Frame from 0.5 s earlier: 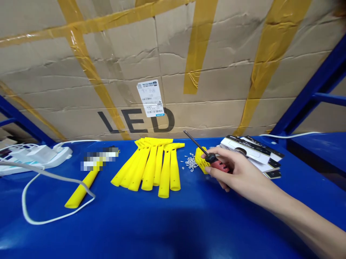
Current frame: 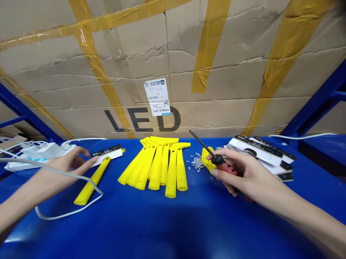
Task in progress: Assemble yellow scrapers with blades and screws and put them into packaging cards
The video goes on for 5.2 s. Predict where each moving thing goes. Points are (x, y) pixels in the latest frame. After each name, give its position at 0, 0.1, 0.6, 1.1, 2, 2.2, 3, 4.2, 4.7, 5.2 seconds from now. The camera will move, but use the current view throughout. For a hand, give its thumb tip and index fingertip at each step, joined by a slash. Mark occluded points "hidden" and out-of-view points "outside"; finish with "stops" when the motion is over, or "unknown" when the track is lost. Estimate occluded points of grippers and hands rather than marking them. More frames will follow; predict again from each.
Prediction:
red and black screwdriver: (219, 161) (220, 161) (224, 158) (225, 156) (239, 153) (245, 152) (273, 146) hidden (331, 134) outside
yellow scraper handle: (95, 178) (96, 177) (98, 177) (129, 146) (180, 154) (184, 164) (213, 151) hidden (250, 128) (281, 105)
black and white packaging card: (107, 155) (111, 153) (111, 154) (147, 132) (210, 166) (221, 170) (238, 156) (226, 134) (210, 132) (275, 149)
yellow clamp plate: hidden hidden hidden hidden hidden hidden hidden hidden (290, 138) (318, 125)
steel scraper blade: hidden hidden hidden hidden hidden hidden hidden hidden (301, 139) (332, 127)
left hand: (90, 166)/(87, 160) (113, 159)/(107, 153) (104, 170)/(95, 168) (130, 151)/(131, 142) unknown
right hand: (208, 170)/(206, 158) (209, 168)/(208, 161) (212, 167)/(211, 159) (215, 165)/(214, 156) (210, 166)/(229, 166) (220, 167)/(239, 169) (246, 160)/(245, 154) unknown

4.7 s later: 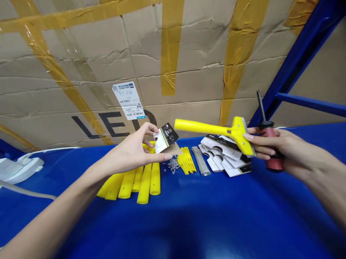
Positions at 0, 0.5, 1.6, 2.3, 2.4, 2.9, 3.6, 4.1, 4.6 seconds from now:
red and black screwdriver: (268, 131) (292, 124) (216, 158) (215, 158) (215, 158) (216, 159) (209, 153) (212, 154) (209, 152)
yellow scraper handle: (211, 129) (230, 108) (150, 187) (142, 188) (142, 188) (142, 188) (142, 193) (146, 195) (145, 193)
black and white packaging card: (165, 137) (229, 147) hidden hidden hidden hidden hidden hidden hidden
yellow clamp plate: (242, 136) (259, 124) (171, 152) (165, 149) (165, 148) (165, 149) (162, 150) (165, 152) (164, 153)
steel scraper blade: (249, 136) (268, 125) hidden (169, 147) (169, 147) (169, 147) hidden hidden hidden
left hand: (172, 158)/(162, 136) (242, 162)/(223, 142) (176, 166)/(174, 155) (171, 165)/(165, 161) (170, 164)/(165, 159) (170, 164)/(168, 159) (171, 163)/(164, 149) (174, 167)/(166, 159) (172, 166)/(166, 156)
right hand: (239, 138)/(246, 134) (255, 125)/(270, 127) (216, 166)/(211, 151) (218, 157)/(214, 153) (218, 157)/(214, 153) (220, 159)/(214, 154) (216, 143)/(217, 136) (222, 144)/(219, 135) (224, 146)/(218, 132)

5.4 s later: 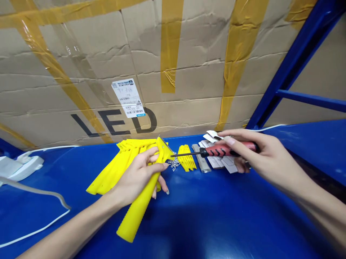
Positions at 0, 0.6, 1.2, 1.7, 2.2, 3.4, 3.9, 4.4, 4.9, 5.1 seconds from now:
red and black screwdriver: (212, 151) (211, 149) (208, 146) (211, 148) (211, 145) (211, 146) (210, 147) (210, 143) stops
right hand: (223, 144)/(219, 128) (226, 139)/(223, 126) (223, 144)/(221, 132) (224, 140)/(224, 133) (230, 138)/(230, 134) (230, 142)/(227, 123) (231, 142)/(227, 129) (231, 144)/(228, 126) (230, 143)/(225, 126) (230, 146)/(230, 125)

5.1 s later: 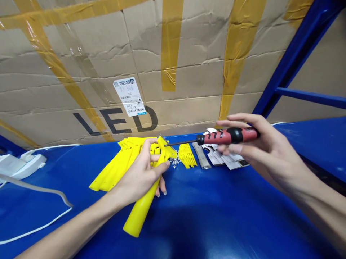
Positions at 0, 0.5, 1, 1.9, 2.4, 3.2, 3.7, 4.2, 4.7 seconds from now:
red and black screwdriver: (210, 139) (210, 143) (213, 141) (203, 139) (193, 127) (208, 133) (204, 138) stops
yellow scraper handle: (148, 188) (149, 187) (151, 181) (145, 154) (145, 154) (135, 148) (122, 156) (129, 155) (121, 157)
yellow clamp plate: (168, 147) (168, 147) (169, 144) (171, 142) (169, 145) (187, 147) (186, 152) (188, 151) (183, 154)
steel scraper blade: hidden hidden hidden (176, 140) (174, 144) (193, 147) (191, 152) (194, 152) (190, 154)
left hand: (174, 160)/(164, 147) (175, 159)/(166, 147) (175, 151)/(167, 142) (159, 155)/(167, 150) (155, 156)/(164, 153) (141, 144)/(147, 134) (131, 143)/(130, 137) (143, 142)/(143, 137) (188, 163)/(179, 159)
right hand: (229, 141)/(229, 121) (226, 140)/(227, 124) (229, 136)/(226, 131) (216, 150)/(209, 133) (189, 132)/(187, 131) (181, 145)/(194, 150) (181, 149)/(194, 155) (183, 148)/(196, 153) (183, 159)/(189, 156)

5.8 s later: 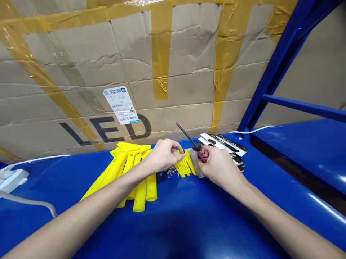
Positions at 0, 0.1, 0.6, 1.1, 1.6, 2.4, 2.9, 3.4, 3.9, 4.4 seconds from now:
red and black screwdriver: (198, 148) (198, 148) (192, 152) (193, 151) (188, 163) (194, 191) stops
left hand: (182, 155)/(183, 157) (176, 155)/(177, 156) (159, 166)/(160, 161) (165, 178)/(164, 168) (137, 187)/(143, 179) (147, 193)/(153, 181) (150, 191)/(152, 180) (141, 186)/(145, 172) (140, 188)/(144, 179) (129, 188)/(137, 191)
right hand: (201, 160)/(202, 161) (200, 160)/(202, 161) (190, 162)/(193, 166) (189, 161)/(194, 162) (176, 172)/(182, 172) (196, 198)/(180, 190) (191, 167)/(209, 183) (193, 167)/(200, 178) (194, 170)/(193, 174) (195, 170)/(193, 176)

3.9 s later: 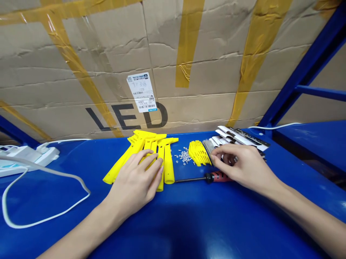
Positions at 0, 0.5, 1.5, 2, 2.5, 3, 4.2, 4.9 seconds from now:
yellow scraper handle: (133, 151) (133, 151) (133, 154) (129, 144) (186, 144) (168, 148) (168, 152) (168, 153)
left hand: (161, 168)/(164, 162) (152, 167)/(159, 171) (131, 146)/(128, 147) (133, 142)/(133, 136) (193, 150)/(195, 140) (178, 149)/(177, 150) (179, 153)/(176, 155) (179, 156)/(179, 156)
right hand: (214, 157)/(212, 162) (215, 157)/(213, 163) (211, 155)/(209, 163) (209, 154)/(207, 160) (218, 141)/(212, 136) (219, 150)/(217, 149) (217, 151)/(214, 150) (222, 150)/(214, 148)

